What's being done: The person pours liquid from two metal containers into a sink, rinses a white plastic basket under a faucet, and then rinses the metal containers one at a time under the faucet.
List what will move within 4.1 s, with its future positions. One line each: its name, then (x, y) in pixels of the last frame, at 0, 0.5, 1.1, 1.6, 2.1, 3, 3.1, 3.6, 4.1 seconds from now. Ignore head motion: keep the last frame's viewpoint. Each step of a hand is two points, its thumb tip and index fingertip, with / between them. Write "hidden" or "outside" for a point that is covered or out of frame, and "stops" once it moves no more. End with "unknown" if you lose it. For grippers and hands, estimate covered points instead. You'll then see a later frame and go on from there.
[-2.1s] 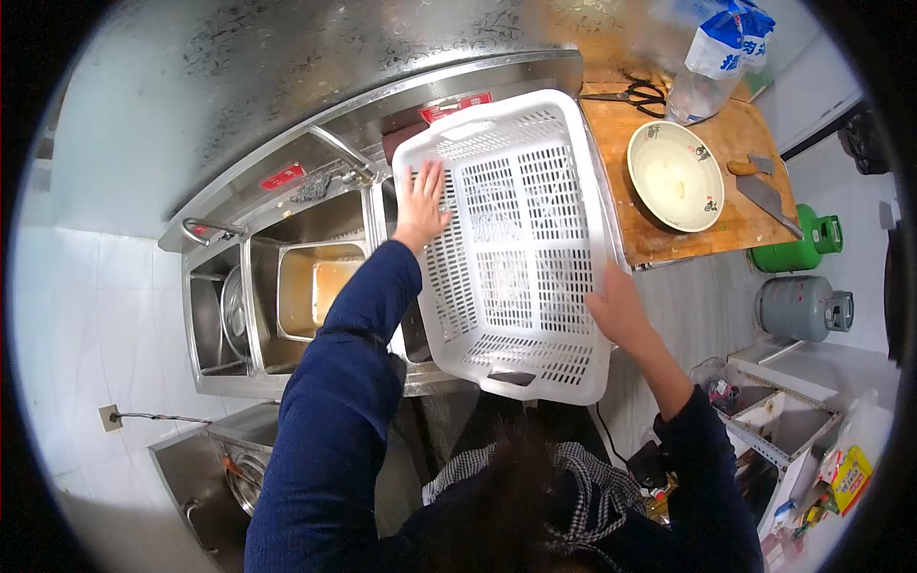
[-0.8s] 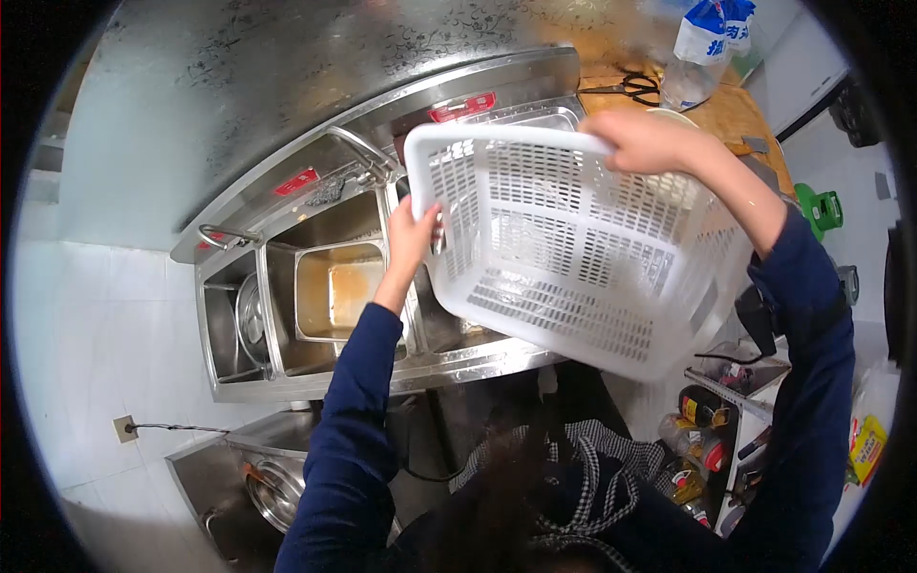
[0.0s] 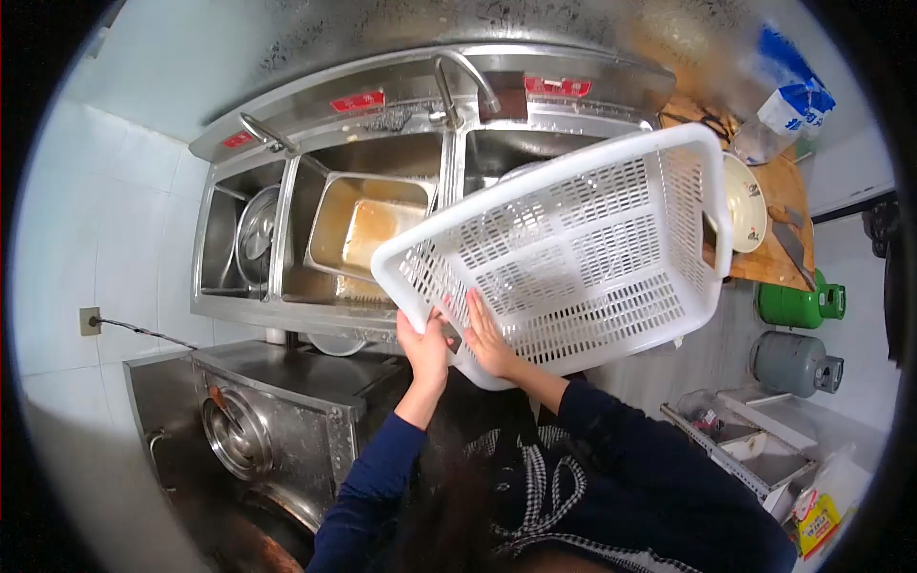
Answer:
white plastic basket: (556, 255) (551, 239) (578, 219) (586, 188) (569, 154) (562, 97) (563, 107) (596, 163) (558, 113)
left hand: (437, 318)/(423, 298) (448, 326)/(442, 316) (503, 296)/(495, 279) (433, 152)/(419, 154) (432, 105)/(429, 112) (511, 113)/(505, 78) (492, 96)/(467, 69) (486, 183)/(494, 172) (521, 163)/(528, 137)
right hand: (468, 330)/(472, 296) (448, 321)/(446, 292) (660, 265)/(680, 261) (662, 197)/(659, 189) (659, 153)/(651, 148) (628, 129)/(629, 120) (639, 134)/(637, 123) (632, 85)/(642, 79) (605, 76)/(600, 64)

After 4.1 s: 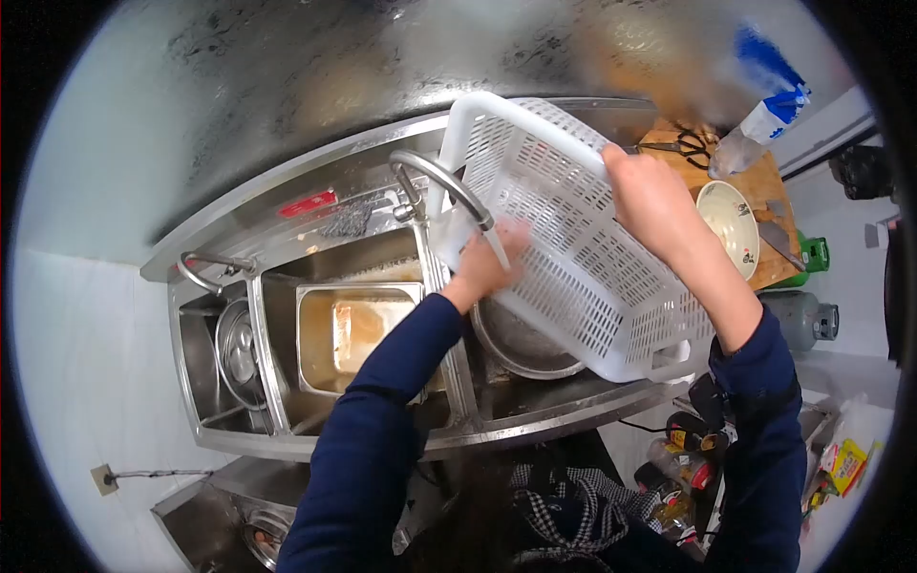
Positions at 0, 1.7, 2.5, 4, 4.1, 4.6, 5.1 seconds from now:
white plastic basket: (576, 244) (554, 255) (547, 296) (494, 307) (503, 303) (522, 255) (545, 223)
left hand: (513, 259)/(516, 227) (495, 307)/(490, 286) (487, 370)/(490, 351) (472, 398)/(466, 378) (474, 394)/(468, 374) (453, 307)/(448, 306) (466, 283)/(466, 286)
right hand: (628, 185)/(622, 168) (538, 280)/(542, 243) (491, 261)/(470, 238) (543, 298)/(536, 265) (579, 282)/(593, 245) (617, 280)/(614, 271) (625, 272)/(631, 260)

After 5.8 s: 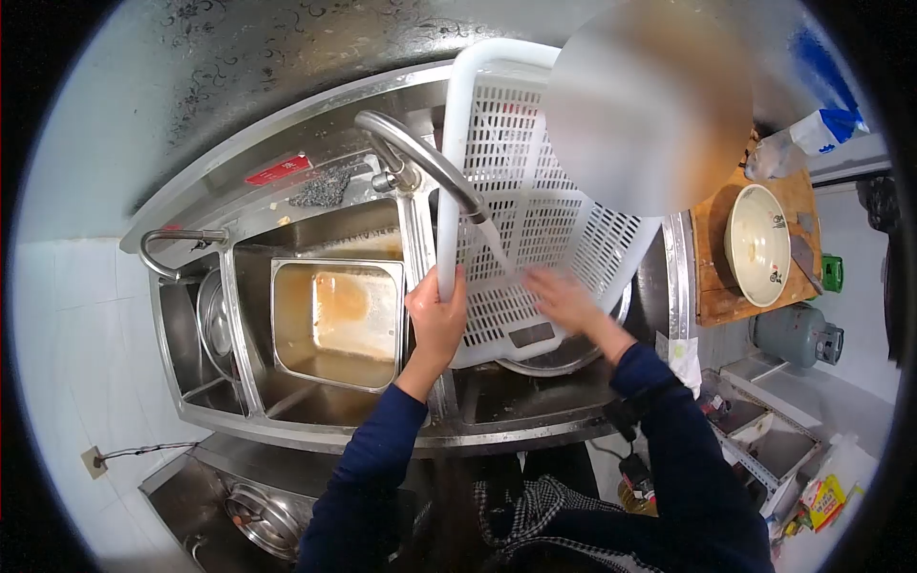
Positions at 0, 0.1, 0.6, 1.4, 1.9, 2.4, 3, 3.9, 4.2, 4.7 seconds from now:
white plastic basket: (537, 203) (548, 208) (578, 310) (608, 379) (535, 335) (585, 298) (639, 269) (606, 178) (656, 175) (622, 211)
left hand: (459, 270)/(457, 277) (468, 274)/(467, 281) (551, 409)/(542, 391) (544, 295)/(560, 265) (502, 230)/(511, 191) (536, 377)/(540, 347) (532, 273)/(519, 247) (431, 211)/(444, 219) (505, 219)/(502, 219) (447, 245)/(445, 261)
right hand: (533, 310)/(520, 282) (569, 301)/(555, 275) (698, 401)/(692, 375) (647, 181)/(624, 170) (533, 180)/(531, 159) (626, 107)/(591, 89) (775, 151)/(753, 85) (799, 208)/(806, 201) (842, 262)/(849, 253) (803, 283)/(810, 275)

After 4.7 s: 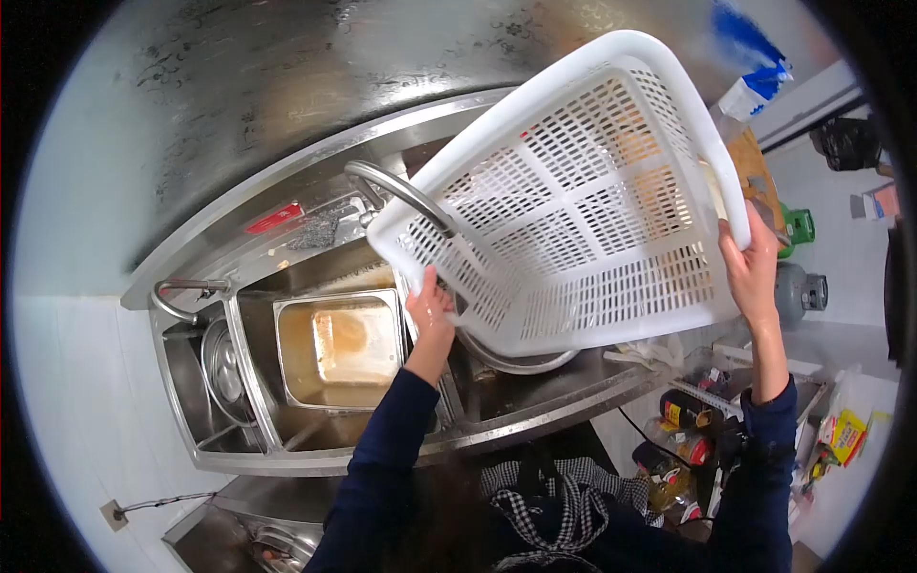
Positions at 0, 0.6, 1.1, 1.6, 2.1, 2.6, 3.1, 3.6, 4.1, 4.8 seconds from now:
white plastic basket: (562, 208) (563, 198) (532, 237) (510, 250) (502, 248) (481, 257) (468, 313) (482, 339) (490, 311) (497, 303)
left hand: (430, 264)/(430, 277) (409, 227)/(412, 249) (412, 287)/(415, 305) (419, 306)/(424, 329) (403, 298)/(409, 323) (444, 400)/(445, 411) (502, 441)/(505, 446) (470, 423)/(478, 435) (456, 401)/(461, 413) (471, 396)/(472, 408)
right hand: (723, 224)/(729, 216) (704, 243)/(704, 238) (649, 224)/(660, 207) (469, 368)/(455, 338) (603, 245)/(605, 216) (560, 174)/(568, 175) (486, 250)/(497, 210) (499, 274)/(484, 281) (462, 276)/(449, 285) (490, 374)/(481, 341)

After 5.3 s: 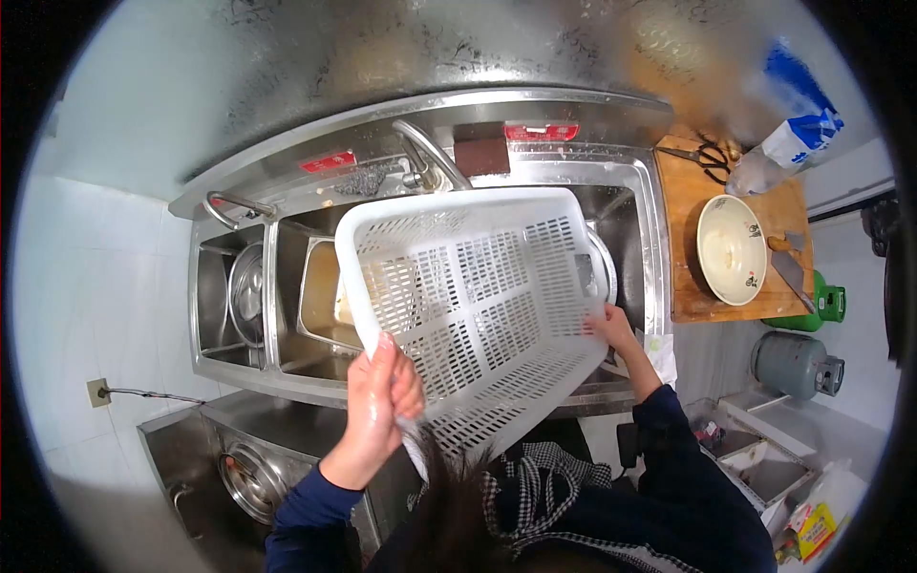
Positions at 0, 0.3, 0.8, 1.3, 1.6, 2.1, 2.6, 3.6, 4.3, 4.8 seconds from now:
white plastic basket: (476, 312) (554, 283) (589, 276) (564, 288) (570, 293) (562, 301) (556, 281) (549, 278) (558, 322) (527, 307)
left hand: (382, 332)/(391, 375) (415, 310)/(426, 323) (457, 248)/(483, 253) (465, 258)/(491, 263) (471, 252)/(493, 258) (490, 220)/(503, 223) (477, 195)/(491, 195) (462, 219)/(474, 216) (457, 209)/(477, 223) (377, 269)/(400, 289)
right hand: (595, 315)/(597, 301) (686, 314)/(691, 302) (688, 363)/(703, 368) (652, 359)/(677, 336) (678, 346)/(663, 341) (628, 356)/(613, 359) (571, 366)/(566, 379) (565, 348)/(539, 354) (641, 380)/(612, 390) (653, 336)/(627, 339)

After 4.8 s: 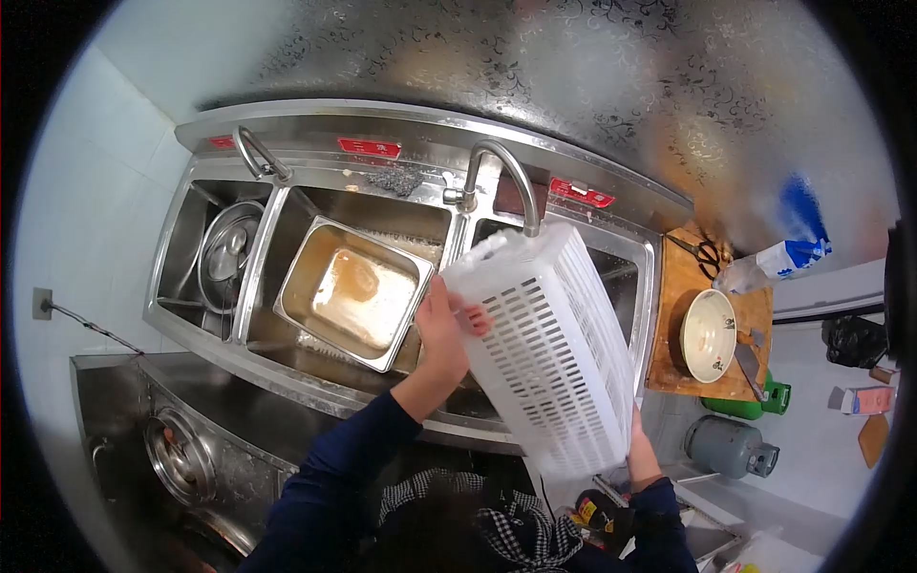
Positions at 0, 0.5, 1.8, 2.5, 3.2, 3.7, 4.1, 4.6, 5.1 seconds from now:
white plastic basket: (545, 348) (539, 305) (559, 308) (560, 319) (578, 329) (603, 328) (576, 324) (646, 359) (698, 377)
left hand: (437, 276)/(455, 303) (514, 308)/(523, 302) (507, 218)/(560, 225) (571, 301)/(592, 282) (657, 426)/(657, 382) (675, 473)/(684, 443) (493, 286)/(512, 283) (463, 257)/(458, 249) (456, 177)/(458, 177)
right hand: (631, 395)/(607, 394) (616, 377)/(603, 383) (612, 400)/(612, 386) (616, 445)/(623, 431) (601, 471)/(615, 449) (637, 346)/(633, 310) (614, 357)/(613, 349) (739, 421)/(758, 387) (769, 468)/(803, 445)

